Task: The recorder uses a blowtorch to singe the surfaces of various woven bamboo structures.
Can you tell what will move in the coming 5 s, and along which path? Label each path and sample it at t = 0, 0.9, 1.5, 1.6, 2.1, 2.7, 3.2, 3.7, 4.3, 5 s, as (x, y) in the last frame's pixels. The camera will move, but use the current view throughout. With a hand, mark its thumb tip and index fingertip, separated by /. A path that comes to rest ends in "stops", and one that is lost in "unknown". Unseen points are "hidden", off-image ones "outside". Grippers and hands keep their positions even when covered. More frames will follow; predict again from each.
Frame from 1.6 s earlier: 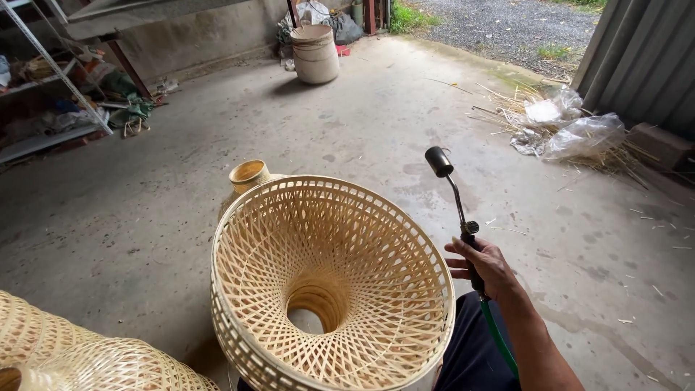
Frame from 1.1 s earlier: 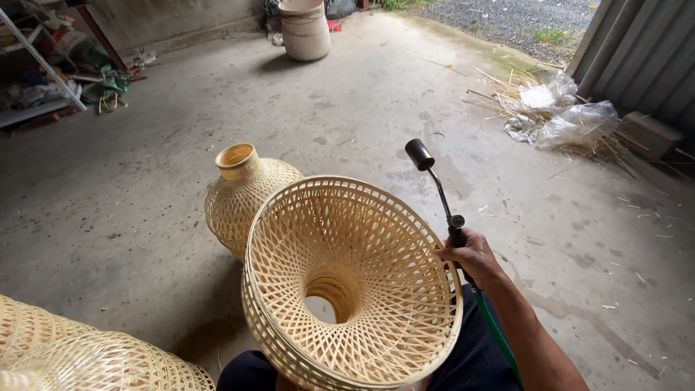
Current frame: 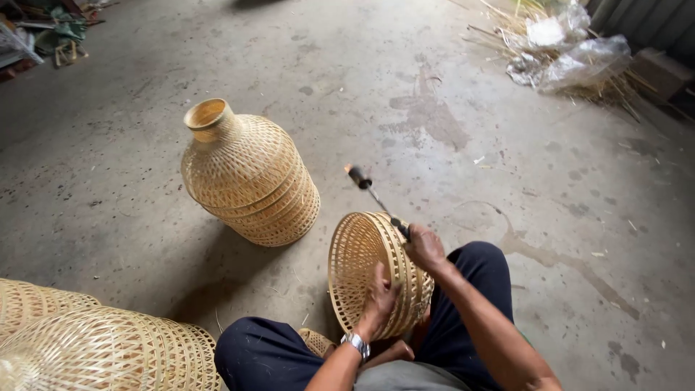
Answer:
gas blowtorch: (383, 210) (491, 226) (451, 237) (427, 255) (412, 249) (416, 222) (399, 217) (401, 194) (412, 200) (382, 195)
woven bamboo lampshade: hidden (345, 284) (317, 243) (292, 227) (224, 217) (184, 215) (142, 207) (118, 214) (128, 210) (121, 209)
left hand: (406, 287)/(390, 267) (382, 268)/(378, 274) (285, 249)/(290, 253) (256, 248)/(263, 254) (127, 246)/(138, 242) (23, 262)/(47, 256) outside outside outside outside
right hand: (409, 241)/(411, 238) (486, 271)/(490, 270) (470, 284)/(480, 290) (464, 295)/(466, 302) (456, 289)/(464, 292) (460, 254)/(469, 255) (452, 258)/(456, 259) (456, 226)/(459, 233) (471, 225)/(484, 239) (429, 224)/(435, 236)

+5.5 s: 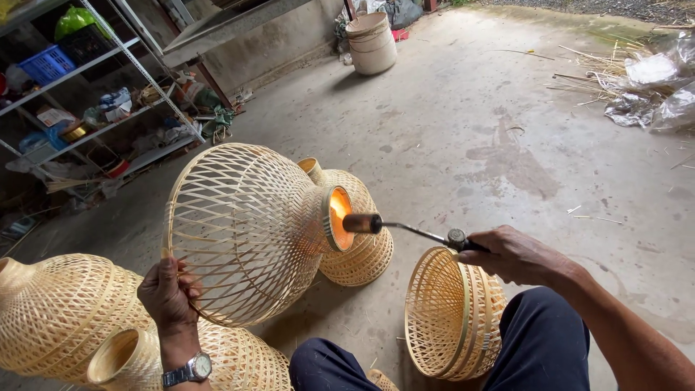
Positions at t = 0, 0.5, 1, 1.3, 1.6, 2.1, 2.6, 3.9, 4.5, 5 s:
gas blowtorch: (424, 234) (420, 225) (430, 240) (430, 269) (410, 248) (435, 256) (414, 207) (391, 237) (405, 297) (444, 265)
woven bamboo lampshade: (255, 231) (262, 236) (254, 228) (260, 234) (261, 245) (245, 242) (301, 260) (346, 268) (284, 225) (277, 242)
left hand: (165, 259)/(178, 264) (168, 264)/(180, 269) (169, 262)/(182, 270) (177, 262)/(188, 269) (194, 258)/(204, 266) (164, 267)/(179, 275) (208, 283)/(221, 290) (326, 261)/(330, 259) (246, 268)/(253, 249) (252, 272)/(252, 262)
right hand: (460, 255)/(472, 264) (462, 254)/(466, 263) (468, 270)/(479, 275) (479, 292)/(497, 305) (450, 284)/(454, 285) (480, 285)/(481, 294) (439, 259)/(452, 253) (421, 284)/(427, 276) (449, 330)/(455, 334) (481, 312)/(482, 315)

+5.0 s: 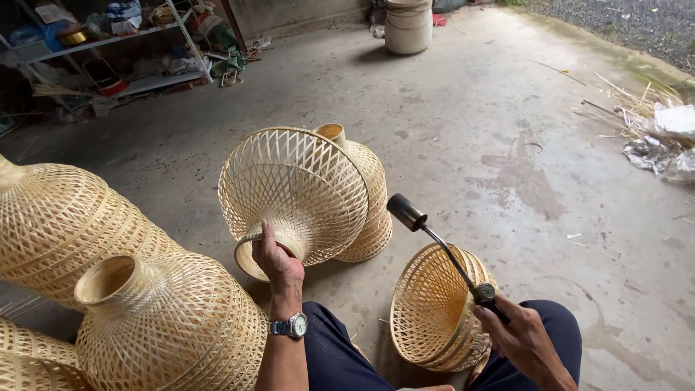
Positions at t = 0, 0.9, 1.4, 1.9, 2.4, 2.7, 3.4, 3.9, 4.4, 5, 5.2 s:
gas blowtorch: (452, 258) (492, 251) (496, 249) (488, 256) (386, 287) (390, 280) (389, 279) (388, 283) (387, 285) (382, 287) (383, 274)
woven bamboo lampshade: (291, 201) (286, 199) (289, 198) (299, 193) (282, 206) (289, 202) (285, 210) (293, 217) (286, 219) stops
left hand: (262, 225)/(261, 216) (268, 229)/(265, 221) (268, 229)/(268, 223) (262, 228)/(265, 218) (246, 231)/(257, 222) (248, 240)/(255, 226) (271, 240)/(269, 228) (265, 246)/(267, 232) (274, 247)/(270, 233) (258, 252)/(262, 238) (262, 250)/(271, 238)
right hand: (479, 309)/(477, 312) (510, 302)/(510, 311) (514, 302)/(514, 311) (502, 309)/(499, 309) (415, 326)/(423, 313) (418, 328)/(424, 320) (420, 324)/(425, 312) (420, 327)/(431, 328) (421, 326)/(424, 320) (417, 327)/(428, 332) (416, 316)/(426, 320)

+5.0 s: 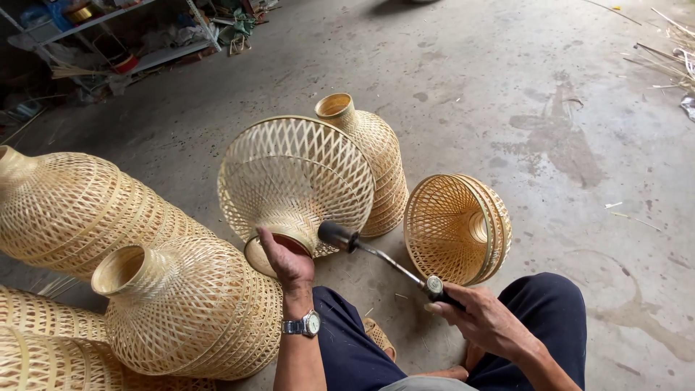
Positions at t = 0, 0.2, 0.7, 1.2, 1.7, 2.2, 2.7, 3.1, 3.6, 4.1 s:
gas blowtorch: (395, 264) (397, 251) (392, 245) (391, 248) (389, 253) (396, 254) (399, 251) (415, 222) (426, 198) (454, 159)
woven bamboo lampshade: (294, 192) (296, 193) (278, 190) (275, 186) (268, 168) (273, 175) (288, 165) (289, 151) (301, 159) (299, 158)
left hand: (266, 229)/(272, 213) (271, 226)/(280, 213) (290, 231)/(288, 219) (294, 233)/(284, 222) (309, 240)/(305, 234) (313, 238)/(305, 230) (301, 240)/(302, 230) (298, 238)/(300, 229) (290, 246)/(293, 228) (284, 242)/(288, 227)
right hand: (431, 307)/(444, 312) (431, 295)/(442, 299) (425, 289)/(440, 285) (427, 288)/(443, 293) (435, 290)/(449, 290) (446, 291)/(455, 292) (450, 283)/(456, 285) (460, 263)/(471, 269) (475, 236)/(474, 232) (492, 198)/(500, 199)

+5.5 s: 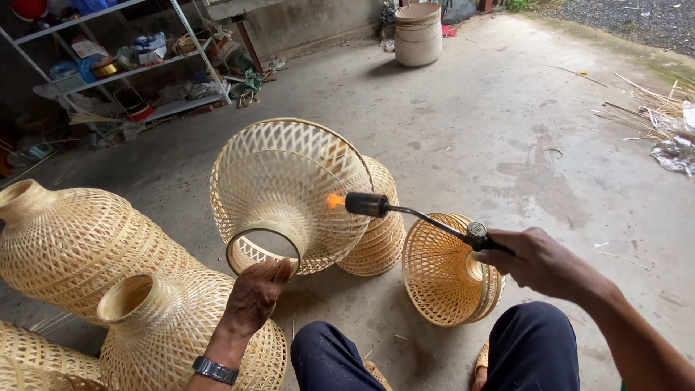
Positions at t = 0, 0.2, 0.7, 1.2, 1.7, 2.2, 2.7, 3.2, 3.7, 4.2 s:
gas blowtorch: (432, 220) (432, 215) (422, 189) (401, 197) (395, 199) (419, 208) (396, 221) (407, 227) (416, 223) (394, 236)
woven bamboo lampshade: (288, 199) (285, 200) (283, 203) (285, 204) (286, 207) (289, 211) (295, 210) (299, 213) (298, 216) (299, 224)
left hand: (288, 273)/(286, 269) (289, 275)/(284, 271) (284, 283)/(287, 272) (281, 284)/(286, 273) (280, 285)/(285, 272) (275, 279)/(289, 261) (282, 275)/(289, 268) (289, 274)/(289, 276) (293, 270)/(289, 271) (292, 259)/(288, 259)
right hand: (476, 249)/(474, 247) (467, 250)/(469, 247) (454, 225)/(460, 227) (438, 229)/(443, 225) (435, 229)/(434, 224) (456, 235)/(462, 232) (433, 250)/(436, 244) (447, 255)/(448, 250) (443, 258)/(452, 256) (428, 264)/(431, 258)

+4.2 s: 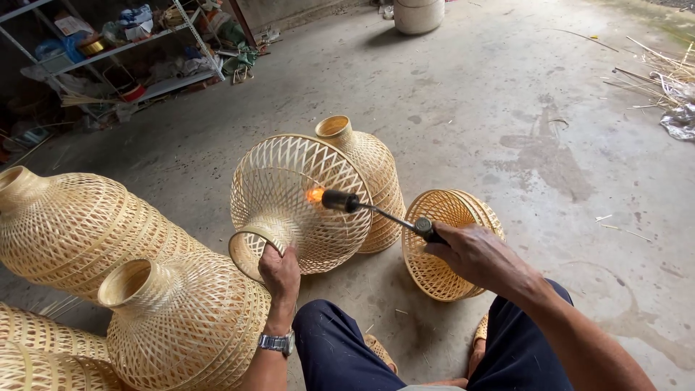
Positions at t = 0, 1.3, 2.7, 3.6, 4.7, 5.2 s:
gas blowtorch: (395, 218) (414, 210) (402, 222) (404, 220) (401, 250) (416, 212)
woven bamboo lampshade: (299, 206) (309, 207) (324, 219) (326, 212) (300, 218) (313, 205)
left hand: (293, 241)/(289, 241) (308, 230)/(301, 225) (314, 232)/(287, 211) (271, 241)/(281, 244) (289, 224)/(269, 220) (269, 236)/(275, 235)
right hand: (430, 246)/(433, 239) (446, 237)/(458, 233) (439, 254)/(446, 232) (436, 250)/(450, 236) (435, 284)/(438, 262) (439, 246)/(453, 241)

